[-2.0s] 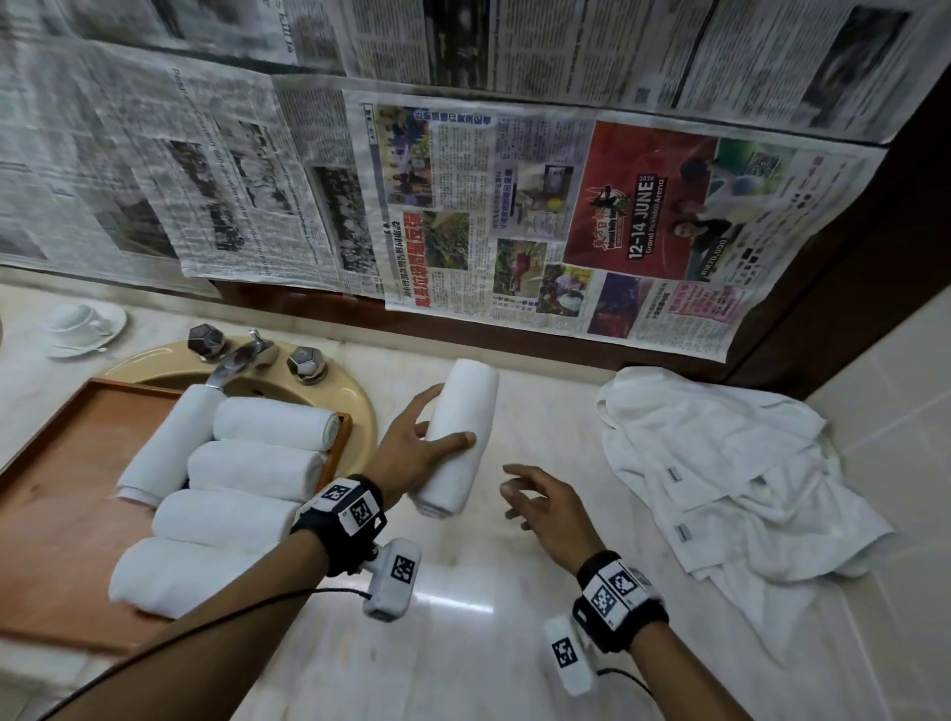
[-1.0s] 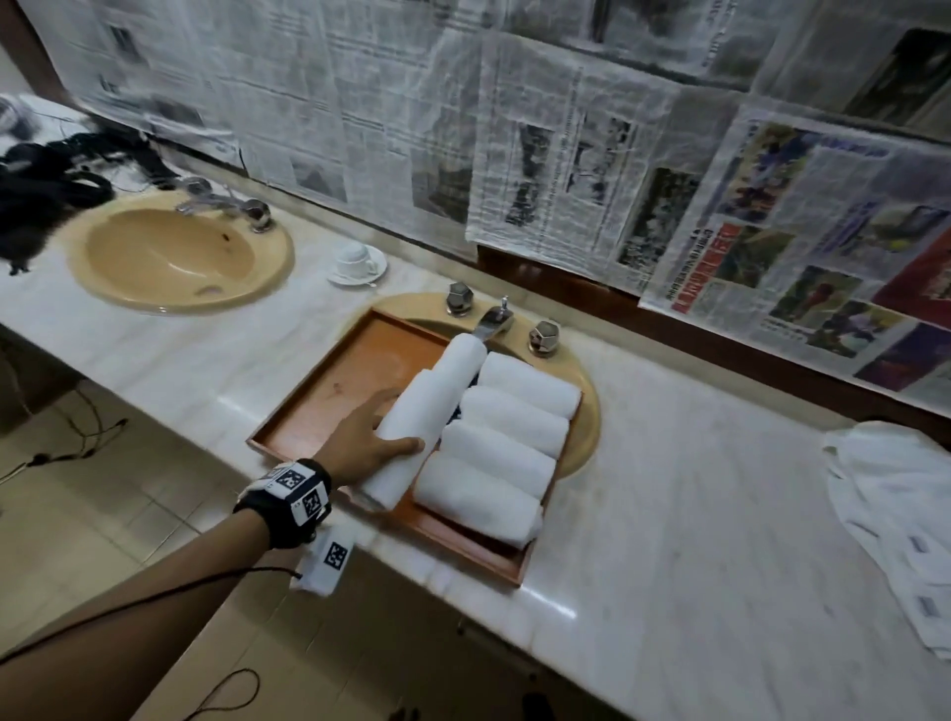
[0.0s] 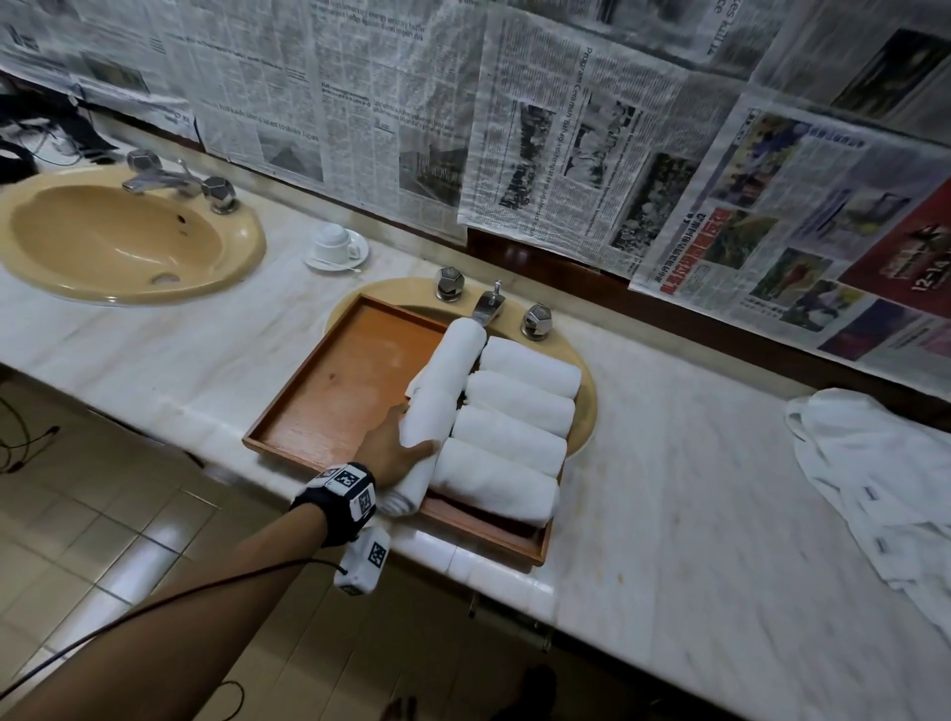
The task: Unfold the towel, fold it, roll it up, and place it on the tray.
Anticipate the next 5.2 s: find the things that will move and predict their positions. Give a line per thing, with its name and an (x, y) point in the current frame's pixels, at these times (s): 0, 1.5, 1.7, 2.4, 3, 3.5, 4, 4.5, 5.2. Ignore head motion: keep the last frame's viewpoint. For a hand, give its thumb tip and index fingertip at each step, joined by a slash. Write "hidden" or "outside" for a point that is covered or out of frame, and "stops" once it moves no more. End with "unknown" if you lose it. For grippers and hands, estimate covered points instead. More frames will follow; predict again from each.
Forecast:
white towel with label: (874, 453) (874, 453) (874, 453) hidden hidden hidden outside outside outside

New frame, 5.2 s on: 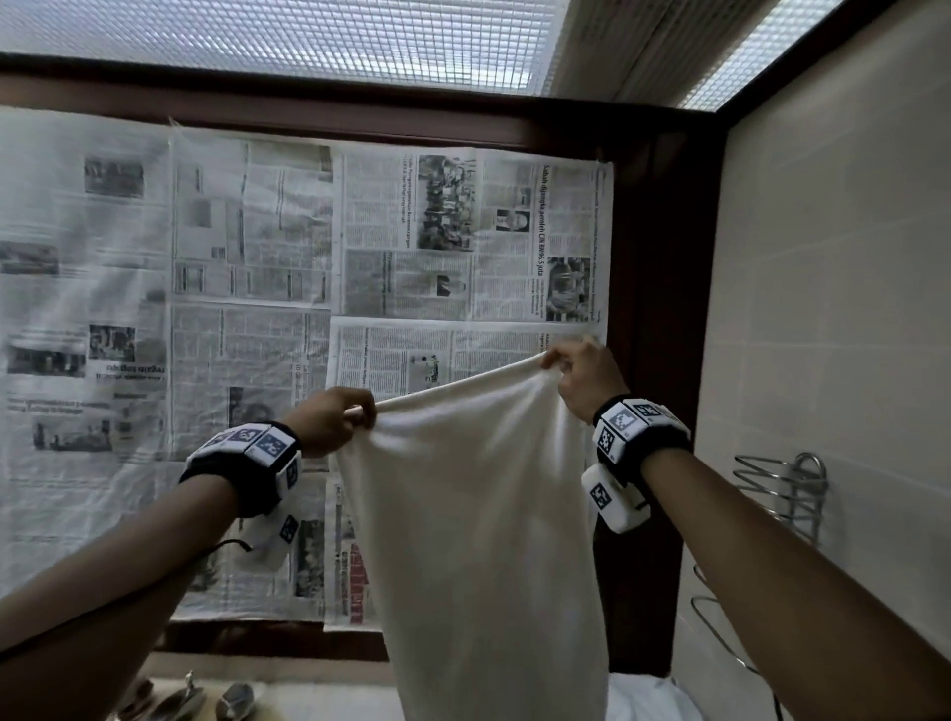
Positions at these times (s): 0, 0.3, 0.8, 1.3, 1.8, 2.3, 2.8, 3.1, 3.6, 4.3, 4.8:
white towel with label: (478, 550) (483, 560) (451, 568) (488, 580) (462, 569) (422, 558) (456, 553) (465, 559) (468, 606) outside outside
left hand: (351, 423)/(368, 433) (402, 420)/(414, 417) (464, 395)/(458, 386) (468, 389)/(472, 392) (450, 395)/(457, 392) (394, 383)/(418, 384) (395, 371)/(404, 364) (406, 364)/(417, 370) (399, 350)/(406, 356) (363, 663)/(370, 665) (384, 678)/(388, 682)
right hand: (568, 371)/(542, 370) (554, 377)/(538, 378) (481, 392)/(488, 380) (484, 394)/(475, 387) (484, 425)/(483, 394) (486, 411)/(501, 409) (486, 380)/(509, 368) (505, 375)/(521, 382) (524, 360)/(528, 371) (469, 673)/(484, 665) (465, 691)/(476, 690)

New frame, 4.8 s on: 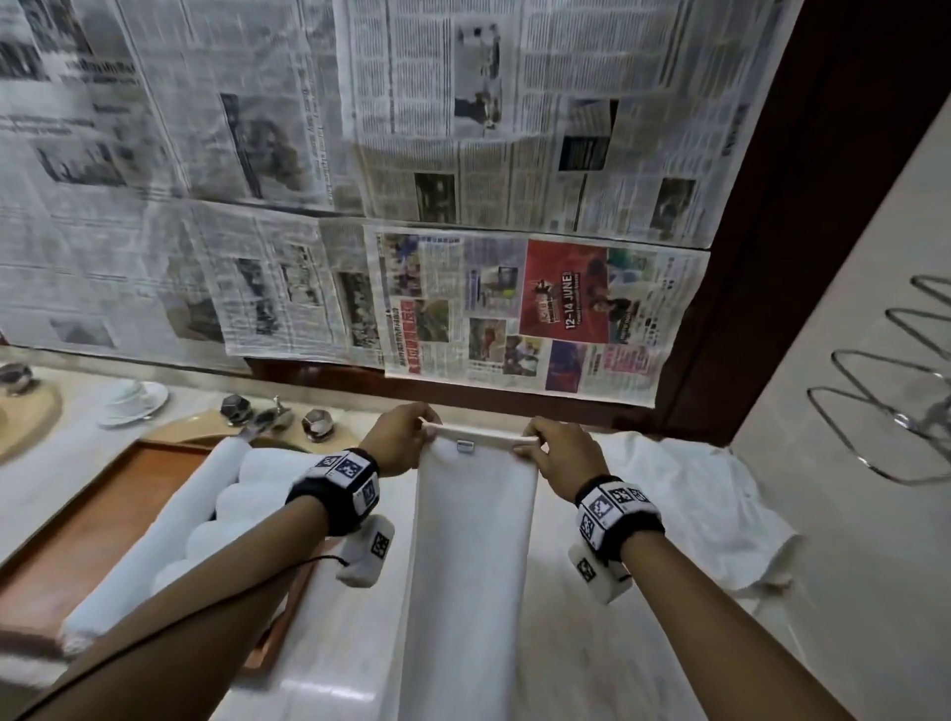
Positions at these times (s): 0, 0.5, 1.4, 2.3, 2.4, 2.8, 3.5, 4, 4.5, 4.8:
white towel with label: (467, 587) (480, 502) (468, 588) (476, 543) (475, 541) (474, 542) (474, 565) stops
left hand: (432, 427)/(436, 431) (451, 390)/(463, 389) (460, 538)/(463, 501) (465, 464)/(474, 437) (469, 467)/(474, 442) (468, 482)/(469, 458) (459, 515)/(461, 488) (450, 540)/(449, 508) (446, 586)/(452, 548) (433, 612)/(436, 572)
right hand: (515, 446)/(527, 447) (532, 399)/(528, 397) (495, 554)/(498, 504) (508, 475)/(505, 443) (503, 476)/(504, 449) (499, 482)/(507, 468) (499, 525)/(510, 514) (500, 562)/(511, 538) (483, 616)/(489, 580) (489, 630)/(502, 607)

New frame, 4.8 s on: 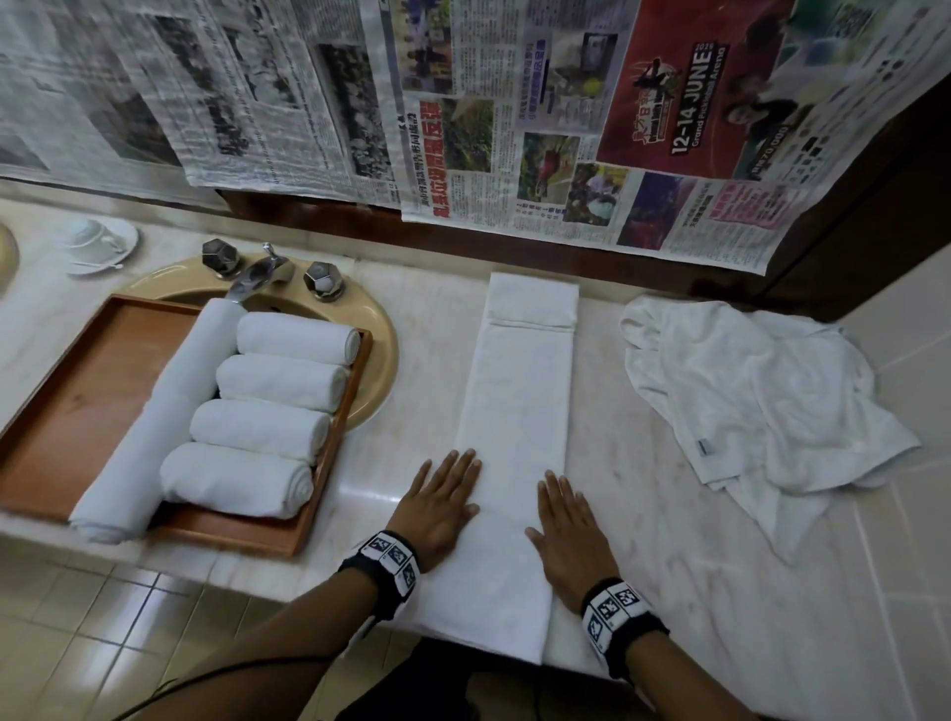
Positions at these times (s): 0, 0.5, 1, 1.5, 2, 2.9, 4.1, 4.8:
left hand: (472, 503)/(474, 461) (468, 569)/(470, 519) (434, 678)/(454, 626) (439, 606)/(443, 594) (427, 604)/(444, 602) (441, 585)/(442, 577) (448, 548)/(458, 533) (446, 552)/(446, 551)
right hand: (533, 523)/(545, 495) (525, 581)/(541, 555) (512, 688)/(530, 646) (542, 631)/(538, 624) (547, 652)/(534, 644) (561, 615)/(537, 610) (552, 569)/(551, 578) (546, 579)/(540, 563)

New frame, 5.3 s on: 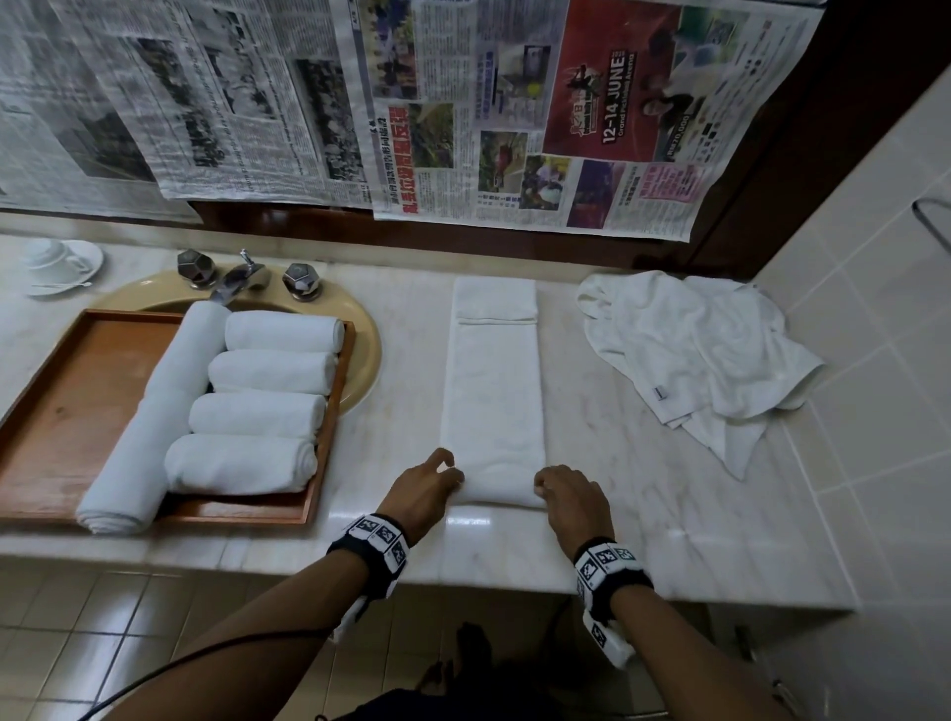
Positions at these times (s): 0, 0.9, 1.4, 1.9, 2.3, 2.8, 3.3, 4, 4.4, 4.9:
left hand: (452, 489)/(457, 487) (446, 460)/(459, 455) (462, 476)/(456, 457) (455, 444)/(453, 426) (471, 470)/(460, 438) (454, 456)/(455, 447) (455, 425)/(459, 429) (461, 445)/(453, 421) (459, 427)/(449, 397) (464, 437)/(454, 401)
right hand: (550, 498)/(541, 498) (539, 458)/(540, 455) (540, 487)/(533, 460) (540, 446)/(549, 438) (535, 477)/(536, 446) (535, 460)/(534, 438) (544, 425)/(536, 428) (527, 438)/(539, 421) (529, 421)/(536, 419) (526, 431)/(525, 404)

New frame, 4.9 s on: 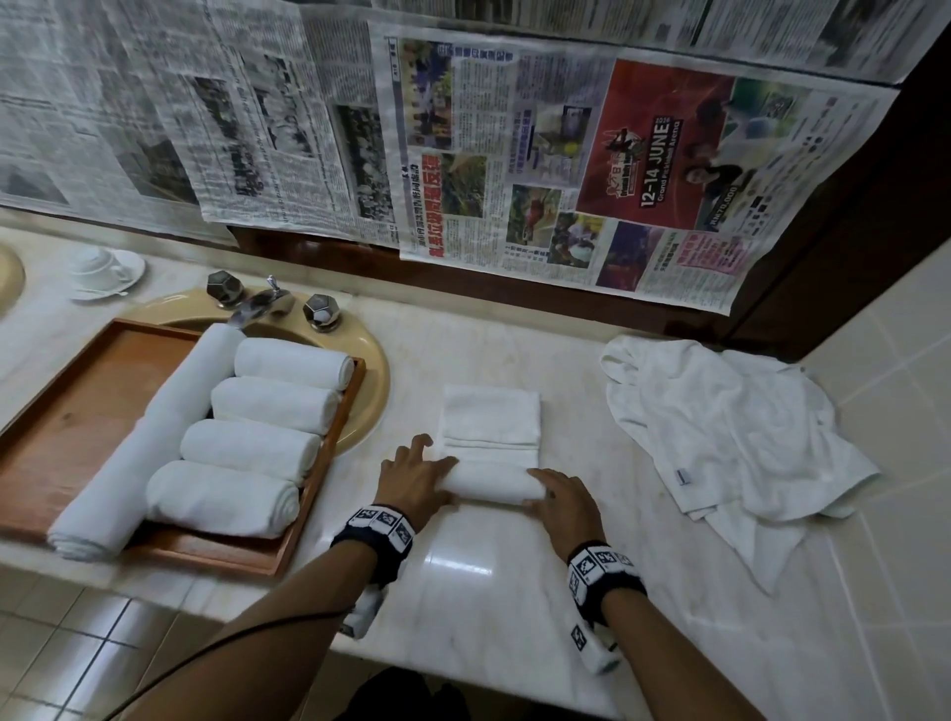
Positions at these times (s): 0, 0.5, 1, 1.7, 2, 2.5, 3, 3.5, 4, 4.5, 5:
white towel with label: (490, 455) (486, 484) (477, 519) (479, 497) (485, 490) (490, 479) (489, 463) (490, 458) (481, 506) (484, 489) (488, 467)
left hand: (458, 500)/(454, 457) (478, 526)/(489, 480) (462, 560)/(478, 519) (462, 562)/(476, 521) (470, 540)/(480, 510) (479, 528)/(483, 501) (482, 489)/(486, 466) (455, 504)/(475, 458) (458, 511)/(465, 487) (468, 514)/(463, 475) (476, 489)/(473, 455)
right hand: (527, 502)/(529, 471) (516, 527)/(533, 503) (530, 516)/(516, 505) (532, 391)/(541, 383) (498, 485)/(507, 476) (506, 529)/(510, 506) (507, 557)/(505, 502) (527, 538)/(509, 489) (510, 529)/(520, 506) (516, 483)/(530, 471) (503, 491)/(504, 452)

